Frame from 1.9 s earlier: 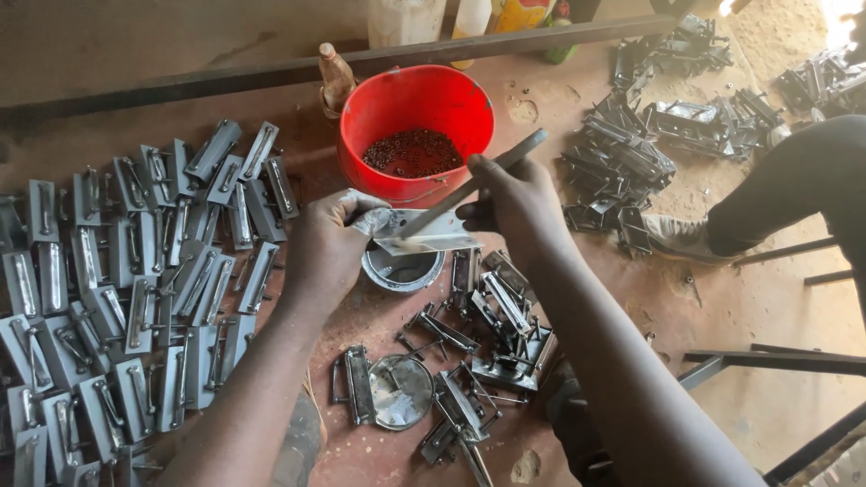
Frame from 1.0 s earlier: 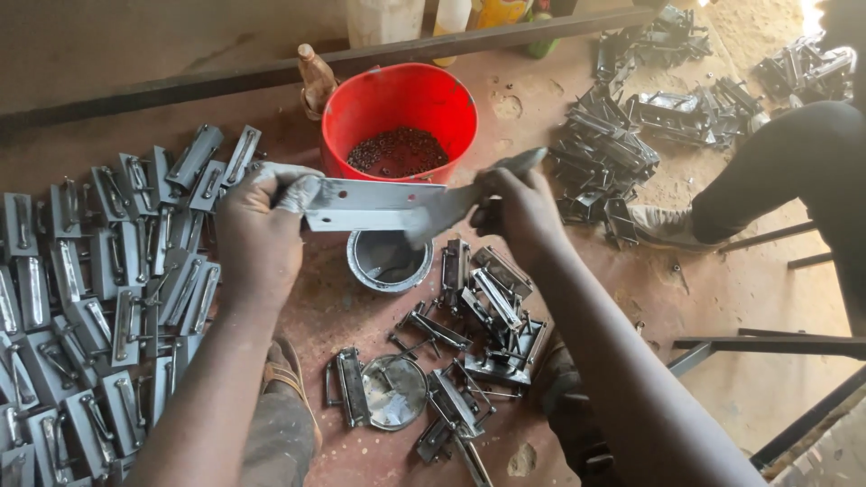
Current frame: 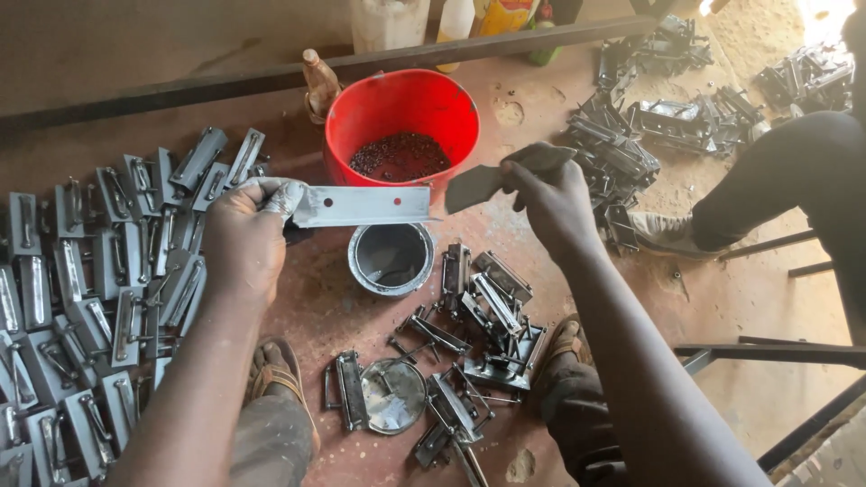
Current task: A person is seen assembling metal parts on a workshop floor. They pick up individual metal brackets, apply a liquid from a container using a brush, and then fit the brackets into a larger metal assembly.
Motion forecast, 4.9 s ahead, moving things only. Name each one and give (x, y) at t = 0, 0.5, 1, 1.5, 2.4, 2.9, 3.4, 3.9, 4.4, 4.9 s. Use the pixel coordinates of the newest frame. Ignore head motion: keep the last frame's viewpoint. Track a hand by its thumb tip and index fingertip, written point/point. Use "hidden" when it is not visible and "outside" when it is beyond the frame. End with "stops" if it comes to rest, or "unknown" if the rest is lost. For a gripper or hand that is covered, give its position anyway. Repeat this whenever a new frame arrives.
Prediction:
grey angle bracket with holes: (360, 206) (335, 333) (348, 372) (325, 260) (292, 227) (319, 225) (357, 226) (389, 231) (373, 217) (371, 213)
grey paintbrush: (503, 176) (473, 188) (451, 203) (452, 205) (393, 240) (409, 272) (506, 209) (476, 200) (503, 191) (526, 179)
left hand: (292, 187)/(293, 189) (303, 289)/(318, 289) (317, 363)/(321, 374) (260, 288)/(278, 279) (227, 233)/(245, 219) (253, 233)/(278, 217) (304, 223)/(316, 211) (336, 221)/(347, 220) (321, 203)/(328, 206) (307, 205)/(316, 203)
right hand: (497, 166)/(501, 168) (466, 180)/(472, 194) (447, 198)/(449, 214) (449, 196)/(455, 206) (389, 251)/(385, 243) (405, 282)/(393, 281) (537, 208)/(527, 203) (494, 190)/(484, 193) (520, 181)/(511, 181) (551, 172)/(543, 165)

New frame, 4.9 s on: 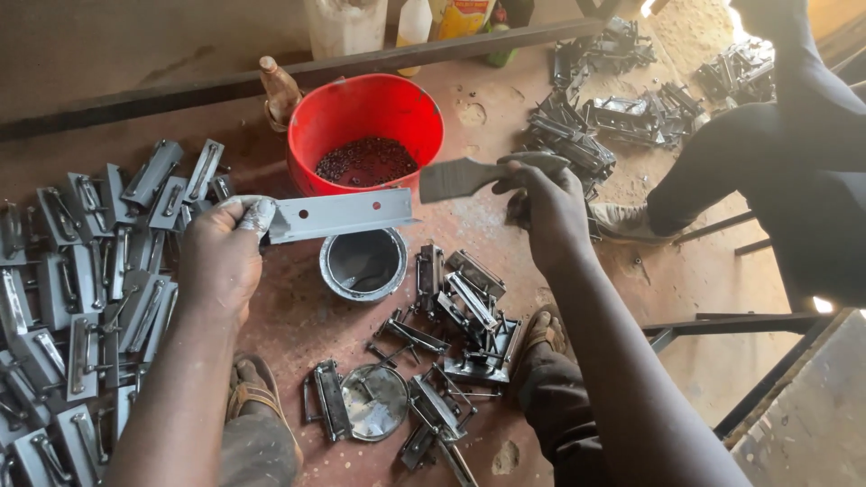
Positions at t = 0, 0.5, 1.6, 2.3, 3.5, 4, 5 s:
grey angle bracket with holes: (340, 215) (345, 228) (351, 223) (350, 221) (352, 210) (341, 247) (358, 245)
grey paintbrush: (490, 174) (458, 196) (498, 186) (491, 194) (482, 177) (399, 235) (393, 245)
left hand: (272, 210)/(282, 208) (303, 226)/(310, 224) (286, 208)/(297, 210) (271, 202)/(287, 202) (279, 195)/(291, 199) (311, 254)/(316, 255) (348, 262)/(347, 268)
right hand: (512, 166)/(505, 160) (482, 177)/(470, 188) (521, 164)/(515, 176) (519, 170)/(512, 180) (504, 163)/(497, 174) (396, 238)/(389, 220) (374, 253)/(381, 238)

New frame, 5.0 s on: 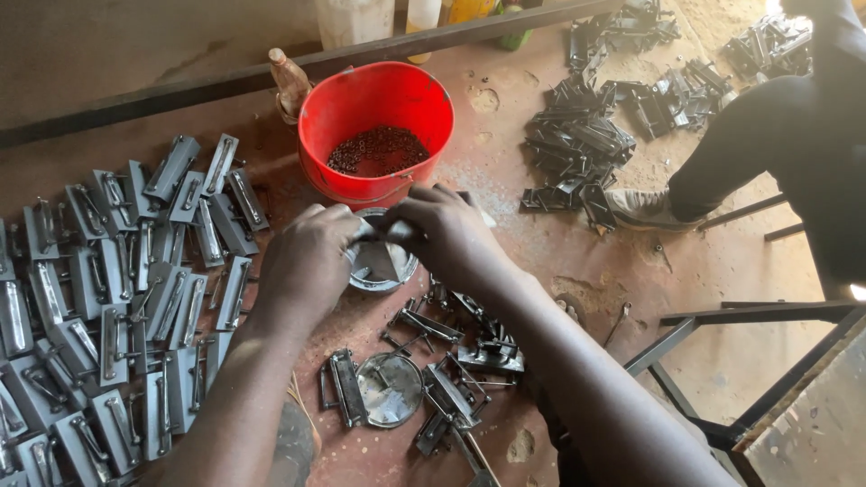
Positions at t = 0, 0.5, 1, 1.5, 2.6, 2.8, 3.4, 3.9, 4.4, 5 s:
grey angle bracket with holes: (365, 233) (388, 233) (388, 225) (379, 218) (329, 183) (325, 180) (317, 175) (347, 191) (349, 229) (365, 245)
grey paintbrush: (399, 233) (436, 170) (450, 190) (416, 191) (435, 222) (454, 316) (434, 336) (447, 297) (476, 217) (438, 218)
steel U-bolt: (395, 340) (395, 340) (395, 340) (395, 340) (395, 340) (395, 340) (397, 331) (398, 322) (431, 207) (398, 238)
left hand: (356, 250)/(355, 257) (338, 220)/(347, 211) (343, 224)/(348, 215) (322, 221)/(324, 212) (269, 216)/(272, 184) (271, 196)/(270, 178) (271, 182)/(275, 168) (302, 183)/(307, 180) (294, 204)/(305, 203) (313, 216)/(325, 214)
right hand: (380, 240)/(387, 226) (466, 141)/(456, 169) (454, 154)/(452, 183) (432, 167)/(427, 190) (422, 214)/(431, 248) (405, 312)/(412, 311) (380, 343)/(382, 344) (418, 339)/(417, 335) (453, 230)/(449, 209) (415, 225)/(412, 222)

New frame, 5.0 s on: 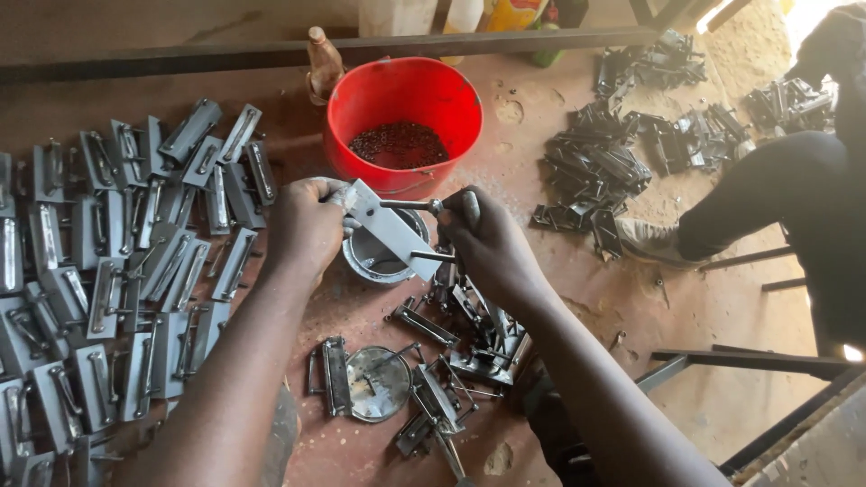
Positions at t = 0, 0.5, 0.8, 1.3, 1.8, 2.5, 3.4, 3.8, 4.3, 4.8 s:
grey angle bracket with holes: (390, 230) (388, 231) (390, 231) (387, 233) (387, 220) (399, 289) (427, 204) (401, 210) (391, 209) (352, 210)
grey paintbrush: (470, 212) (441, 232) (440, 229) (437, 235) (429, 229) (462, 229) (453, 289) (435, 303) (433, 302) (466, 226)
steel U-bolt: (426, 227) (400, 229) (400, 226) (393, 226) (405, 231) (426, 257) (434, 204) (409, 210) (398, 207) hidden
left hand: (344, 193)/(355, 193) (345, 193)/(353, 195) (343, 193)/(353, 194) (346, 196)/(353, 194) (361, 198)/(369, 197) (413, 265)/(422, 268) (385, 260)/(397, 269) (409, 236)/(408, 269) (413, 222)/(411, 252) (350, 227)/(323, 251)
right hand: (447, 216)/(442, 213) (414, 235)/(419, 234) (417, 232)/(421, 226) (413, 234)/(413, 216) (399, 238)/(403, 216) (450, 243)/(425, 225) (440, 227)/(427, 218) (418, 237)/(407, 230) (404, 239)/(397, 232) (480, 177)/(459, 221)

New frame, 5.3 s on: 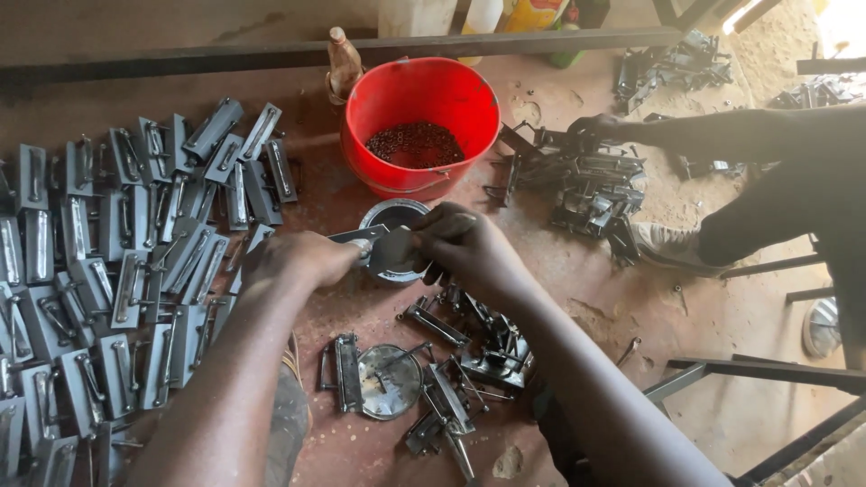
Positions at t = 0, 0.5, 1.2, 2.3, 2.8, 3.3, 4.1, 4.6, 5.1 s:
grey angle bracket with holes: (355, 239) (363, 241) (375, 224) (393, 233) (392, 242) (392, 230) (351, 181) (321, 138) (340, 135)
grey paintbrush: (417, 242) (418, 242) (487, 182) (464, 179) (457, 193) (465, 178) (522, 157) (491, 191) (489, 185)
steel U-bolt: hidden hidden hidden hidden hidden hidden hidden (340, 123) (369, 126)
left hand: (361, 251)/(311, 263) (360, 248)/(316, 261) (359, 241)/(333, 256) (372, 197)/(349, 214) (373, 191)/(357, 211) (390, 203)/(373, 228) (376, 215)/(338, 197) (358, 189)/(280, 137) (372, 207)/(310, 133)
right hand: (412, 243)/(412, 231) (421, 245)/(416, 232) (496, 164)/(496, 180) (457, 189)/(459, 173) (453, 196)/(452, 182) (461, 180)/(461, 162) (546, 139)/(541, 157) (489, 179)/(488, 175) (510, 165)/(505, 178)

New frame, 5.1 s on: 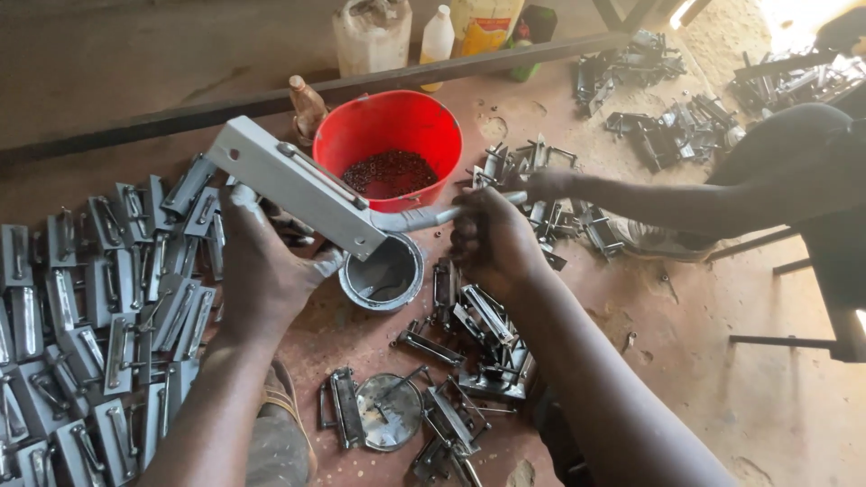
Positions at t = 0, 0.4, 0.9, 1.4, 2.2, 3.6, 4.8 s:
grey angle bracket with holes: (296, 188) (295, 191) (306, 199) (301, 198) (325, 215) (296, 205) (354, 212)
grey paintbrush: (449, 214) (452, 221) (445, 215) (453, 228) (424, 227) (407, 321) hidden
steel U-bolt: (323, 176) (322, 178) (333, 188) (331, 191) (347, 209) hidden hidden
left hand: (338, 250)/(267, 191) (332, 241)/(251, 176) (346, 252)/(266, 189) (340, 251)/(265, 191) (344, 272)/(292, 213) (334, 234)/(285, 229) (382, 259)/(321, 217)
right hand: (466, 192)/(464, 205) (469, 201)/(471, 211) (460, 193)/(462, 208) (465, 205)/(473, 221) (428, 211)/(439, 221) (400, 335)/(411, 336) (476, 308)/(466, 302)

